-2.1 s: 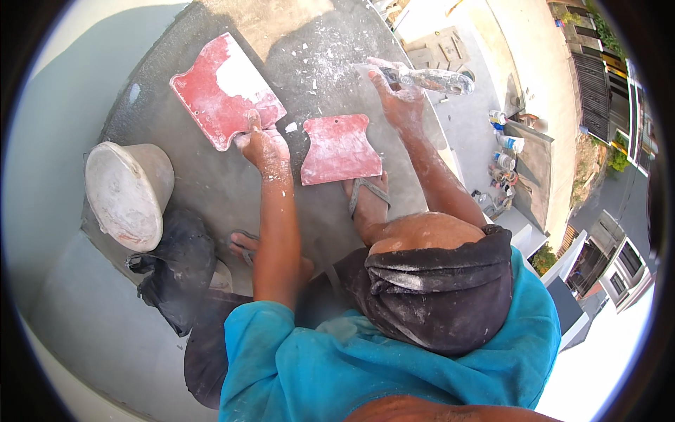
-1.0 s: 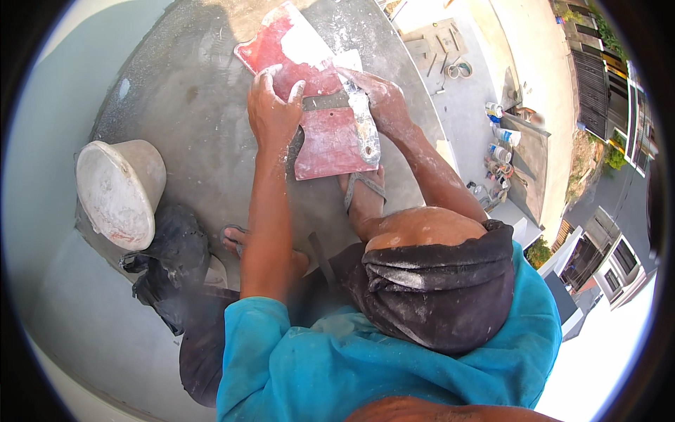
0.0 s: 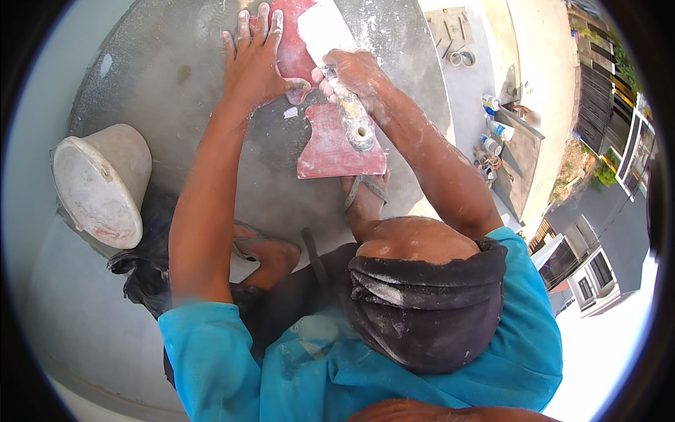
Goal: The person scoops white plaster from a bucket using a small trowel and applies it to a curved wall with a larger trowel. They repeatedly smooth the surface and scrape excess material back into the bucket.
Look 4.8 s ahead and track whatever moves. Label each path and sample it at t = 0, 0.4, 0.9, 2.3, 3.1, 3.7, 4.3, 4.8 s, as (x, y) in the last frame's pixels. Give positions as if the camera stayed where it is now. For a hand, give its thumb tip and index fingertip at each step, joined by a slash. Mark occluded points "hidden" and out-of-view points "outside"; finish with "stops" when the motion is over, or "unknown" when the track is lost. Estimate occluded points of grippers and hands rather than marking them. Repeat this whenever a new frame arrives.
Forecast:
plaster-covered metal putty knife: (344, 93) (339, 89) (345, 90) (332, 70) (358, 111) (346, 74) (358, 79) (373, 109)
right hand: (327, 62)/(319, 70) (323, 54)/(319, 69) (321, 40)/(314, 53) (320, 38)/(315, 53) (341, 59)/(330, 66) (338, 44)/(333, 56) (341, 46)/(336, 59) (349, 54)/(344, 67)

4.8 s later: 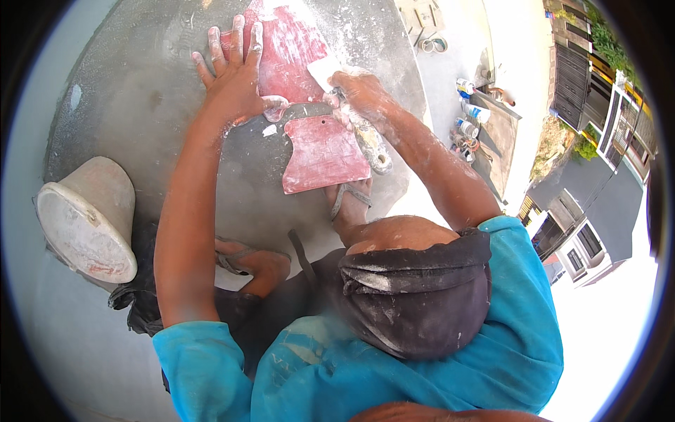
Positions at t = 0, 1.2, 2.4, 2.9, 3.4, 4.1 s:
large red plastic plaster spreader: hidden (283, 58) (302, 48) stops
smaller red plastic plaster spreader: (323, 156) (323, 156) (328, 111) (260, 116) (260, 142) (235, 143)
plaster-covered metal putty knife: (353, 118) (336, 93) (398, 160) (368, 135) (390, 108) (382, 89)
right hand: (326, 62)/(321, 76) (307, 41)/(301, 52) (374, 144)/(380, 131) (344, 142)/(358, 127) (333, 126)/(331, 109) (345, 95)/(355, 87)

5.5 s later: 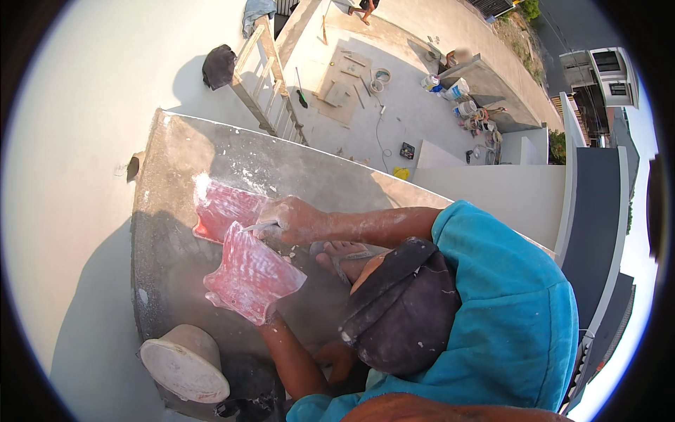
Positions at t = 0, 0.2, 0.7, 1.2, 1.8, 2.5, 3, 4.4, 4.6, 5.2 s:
smaller red plastic plaster spreader: (252, 275) (253, 274) (253, 275) (252, 275) (246, 277) (250, 281) (258, 273) (322, 219) (324, 203) (332, 194)
plaster-covered metal putty knife: (266, 226) (268, 227) (265, 228) (261, 222) (256, 223) (251, 201) (269, 215) (339, 215) (346, 227) (329, 225)
left hand: (253, 274)/(219, 272) (219, 293)/(222, 263) (220, 298)/(218, 264) (209, 309)/(221, 261) (207, 306)/(214, 264) (209, 298)/(218, 260) (210, 297)/(220, 268) (321, 232)/(310, 233) (325, 225)/(311, 221) (321, 224)/(315, 218)
right hand: (261, 239)/(261, 230) (262, 240)/(263, 232) (256, 238)/(259, 231) (265, 232)/(258, 225) (253, 238)/(255, 231) (250, 220)/(254, 209) (274, 236)/(264, 236) (316, 197)/(316, 199) (323, 209)/(322, 213) (309, 208)/(309, 210)

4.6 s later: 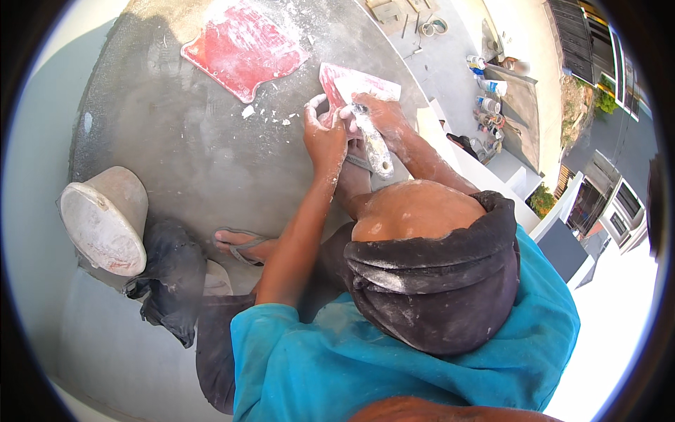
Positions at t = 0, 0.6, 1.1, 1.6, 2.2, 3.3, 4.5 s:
smaller red plastic plaster spreader: (355, 90) (369, 86) (367, 85) (369, 85) (347, 90) (312, 103) (313, 100)
plaster-covered metal putty knife: (367, 129) (349, 116) (348, 114) (347, 108) (360, 122) (339, 88) (368, 135)
left hand: (343, 113)/(328, 101) (338, 110)/(333, 100) (340, 110)/(333, 101) (339, 109)/(332, 97) (339, 110)/(324, 98) (317, 125)/(311, 116) (353, 142)/(327, 105)
right hand: (355, 95)/(348, 99) (339, 85)/(335, 87) (340, 86)/(334, 89) (339, 82)/(333, 85) (358, 91)/(350, 94) (331, 94)/(321, 78) (354, 106)/(347, 112)

